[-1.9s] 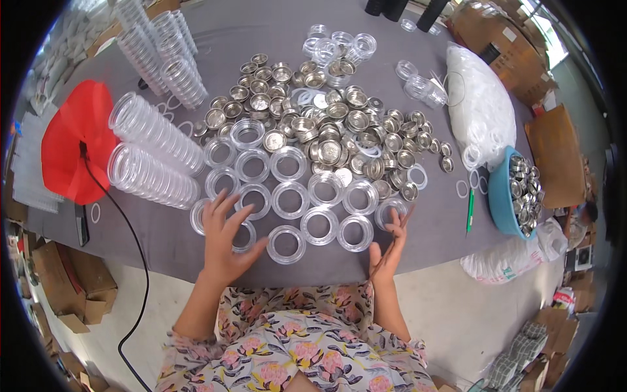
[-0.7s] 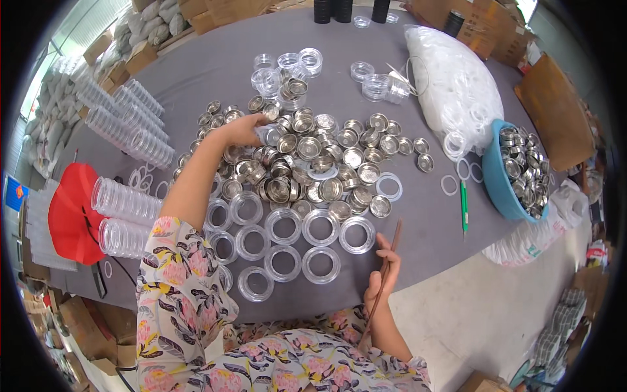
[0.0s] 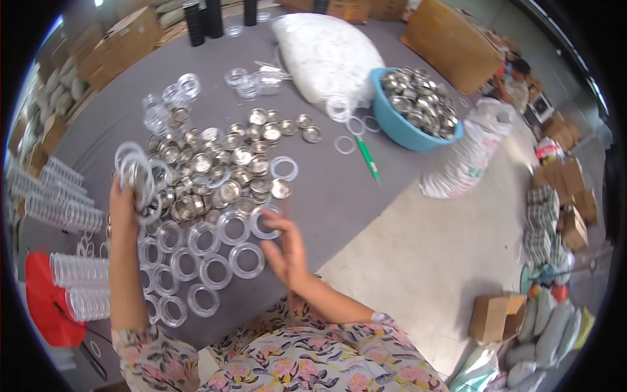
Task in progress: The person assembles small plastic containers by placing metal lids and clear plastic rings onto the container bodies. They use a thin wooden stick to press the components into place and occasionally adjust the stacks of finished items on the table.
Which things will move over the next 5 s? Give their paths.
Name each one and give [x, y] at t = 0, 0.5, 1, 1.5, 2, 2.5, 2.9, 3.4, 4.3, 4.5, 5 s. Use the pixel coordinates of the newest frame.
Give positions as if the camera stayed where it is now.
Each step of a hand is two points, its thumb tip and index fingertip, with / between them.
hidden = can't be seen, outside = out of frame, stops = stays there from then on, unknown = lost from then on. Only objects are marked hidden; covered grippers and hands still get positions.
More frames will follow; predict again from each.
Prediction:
thin brown wooden stick: [288, 260] [196, 292] [214, 260] [209, 266] [214, 280] [240, 280] [228, 287] [228, 304] [225, 308] [232, 301] [242, 293]
bunch of white gasket rings: [135, 176] [162, 249] [167, 234] [153, 246] [173, 243] [190, 248] [183, 277] [179, 307] [181, 312] [186, 306] [192, 288]
round metal lid: [131, 173] [163, 250] hidden hidden hidden [206, 237] stops
left hand: [133, 176]/[135, 166] [165, 255]/[153, 238] [172, 237]/[165, 232] [154, 245]/[151, 237] [169, 269]/[160, 258] [167, 310]/[161, 301] [183, 318]/[178, 311] [174, 311]/[169, 307] [175, 309]/[170, 300] [175, 305]/[174, 297] [151, 291]/[149, 287]
right hand: [257, 247]/[267, 222] [167, 268]/[175, 239] [177, 239]/[181, 220] [167, 238]/[179, 203] [181, 241]/[185, 236] [201, 243]/[200, 234] [190, 266]/[190, 255] [186, 292]/[187, 287] [186, 300]/[185, 295] [192, 294]/[191, 289] [203, 277]/[206, 275]

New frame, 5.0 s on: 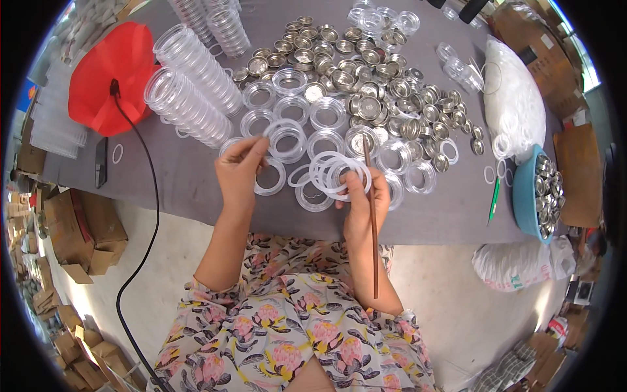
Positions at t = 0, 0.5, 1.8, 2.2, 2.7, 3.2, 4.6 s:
thin brown wooden stick: [373, 216] [372, 215] [379, 213] [381, 215] [372, 209] [394, 219] [392, 227]
left hand: [265, 144]/[264, 140] [296, 163]/[298, 153] [295, 139]/[296, 137] [258, 98]/[259, 92] [329, 155]/[329, 151] [284, 86]/[284, 82] [293, 155]/[294, 148]
right hand: [349, 174]/[351, 175] [349, 173]/[354, 174] [361, 171]/[358, 173] [361, 174]/[361, 172] [353, 169]/[349, 166] [384, 176]/[379, 168] [382, 187]/[377, 182]

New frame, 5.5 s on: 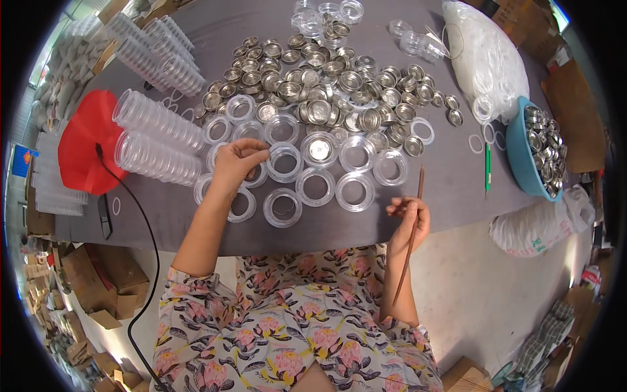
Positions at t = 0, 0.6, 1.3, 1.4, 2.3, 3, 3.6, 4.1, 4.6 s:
thin brown wooden stick: [412, 235] [400, 235] [396, 235] [396, 236] [379, 209] [389, 220] [368, 224] [360, 224] [381, 227]
small bunch of white gasket rings: hidden hidden hidden hidden [332, 153] [364, 177] [330, 181] [301, 168] hidden
left hand: [267, 154]/[266, 150] [280, 111]/[284, 103] [278, 109]/[282, 103] [278, 109]/[283, 103] [301, 144]/[308, 141] [275, 138]/[274, 132] [307, 175]/[310, 160] [277, 164]/[279, 163] [243, 138]/[243, 135]
right hand: [414, 202]/[405, 199] [397, 204]/[390, 200] [392, 205]/[385, 203] [393, 205]/[386, 203] [337, 151]/[327, 143] [370, 172]/[354, 168] [335, 179]/[323, 177] [330, 179]/[314, 181] [366, 189]/[348, 184]

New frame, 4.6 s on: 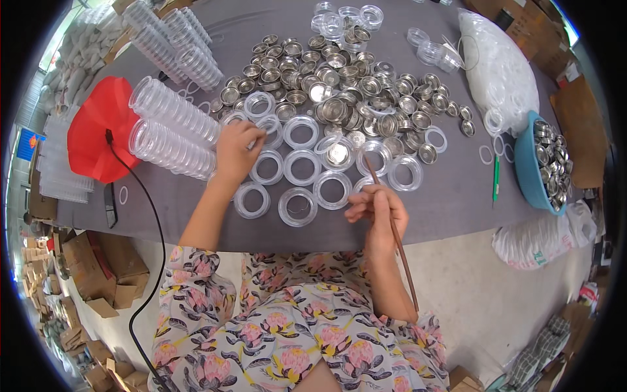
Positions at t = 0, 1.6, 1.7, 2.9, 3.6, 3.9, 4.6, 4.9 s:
thin brown wooden stick: [395, 230] [406, 248] [406, 247] [402, 244] [438, 204] [438, 172] [407, 224] [446, 205]
white gasket ring: [435, 139] [435, 139] [435, 139] [435, 139] [435, 139] [440, 141] [382, 198] [371, 196]
left hand: [261, 135]/[261, 132] [356, 149]/[362, 142] [364, 133]/[369, 125] [356, 149]/[354, 142] [360, 158]/[359, 152] [350, 170]/[351, 164] [370, 199]/[379, 189] [358, 208]/[367, 203]
right hand: [382, 192]/[365, 187] [407, 222]/[402, 216] [406, 223]/[401, 216] [402, 220]/[400, 216] [443, 179]/[444, 171] [438, 153]/[440, 147] [393, 202]/[398, 194] [444, 180]/[447, 174]

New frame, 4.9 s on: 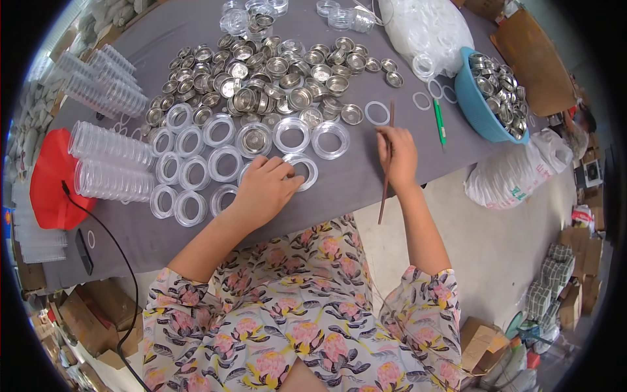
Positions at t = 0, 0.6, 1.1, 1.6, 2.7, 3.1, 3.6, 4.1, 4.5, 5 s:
thin brown wooden stick: [388, 162] [378, 166] [354, 175] [330, 210] [309, 83] [299, 77] [328, 64] [248, 201] [327, 183] [327, 196]
white gasket ring: [377, 113] [360, 119] [328, 139] [329, 144] stops
white gasket ring: hidden hidden hidden hidden [309, 90] [290, 114] [259, 157] [225, 214] [207, 204] [232, 207]
left hand: [292, 188]/[299, 180] [295, 190]/[297, 184] [246, 208]/[247, 200] [242, 234]/[241, 224] [231, 231]/[218, 213] [235, 230]/[221, 211] [238, 224]/[220, 205] [227, 222]/[221, 203] [212, 221]/[205, 212] [233, 225]/[234, 217]
right hand: [379, 137]/[380, 130] [363, 140]/[366, 136] [336, 152]/[337, 146] [301, 187]/[288, 205] [307, 95]/[309, 88] [307, 92]/[307, 83] [322, 66]/[326, 61] [244, 202]/[236, 196] [307, 160]/[311, 200] [331, 164]/[311, 213]

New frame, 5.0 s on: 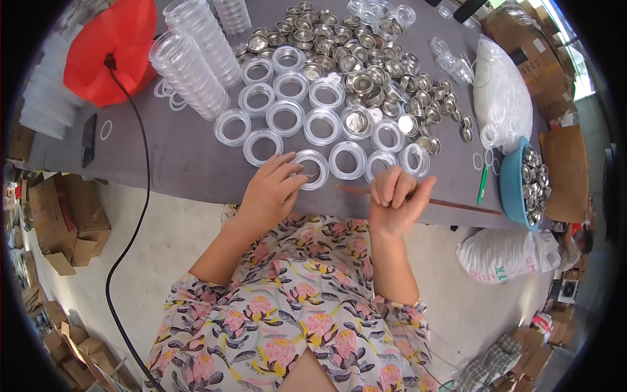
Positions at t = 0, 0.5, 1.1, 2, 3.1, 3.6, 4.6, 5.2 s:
thin brown wooden stick: [421, 200] [393, 172] [387, 164] [377, 168] [410, 196] [396, 179] [411, 177] [431, 196]
clear plastic container ring: [263, 148] [263, 148] [263, 148] [263, 148] [313, 181] stops
clear plastic container ring: [233, 127] [233, 127] [233, 127] [233, 127] [233, 127] [233, 127] [232, 127] [315, 177]
left hand: [298, 187]/[304, 180] [312, 207]/[299, 167] [316, 202]/[304, 170] [321, 202]/[300, 156] [316, 211]/[320, 178] [327, 210]/[313, 160] [249, 146]/[236, 123] [309, 208]/[318, 195]
right hand: [437, 177]/[399, 208] [392, 146]/[366, 191] [385, 140]/[363, 187] [356, 141]/[336, 184] [424, 166]/[385, 207] [378, 146]/[355, 186] [395, 145]/[372, 193] [441, 164]/[395, 207]

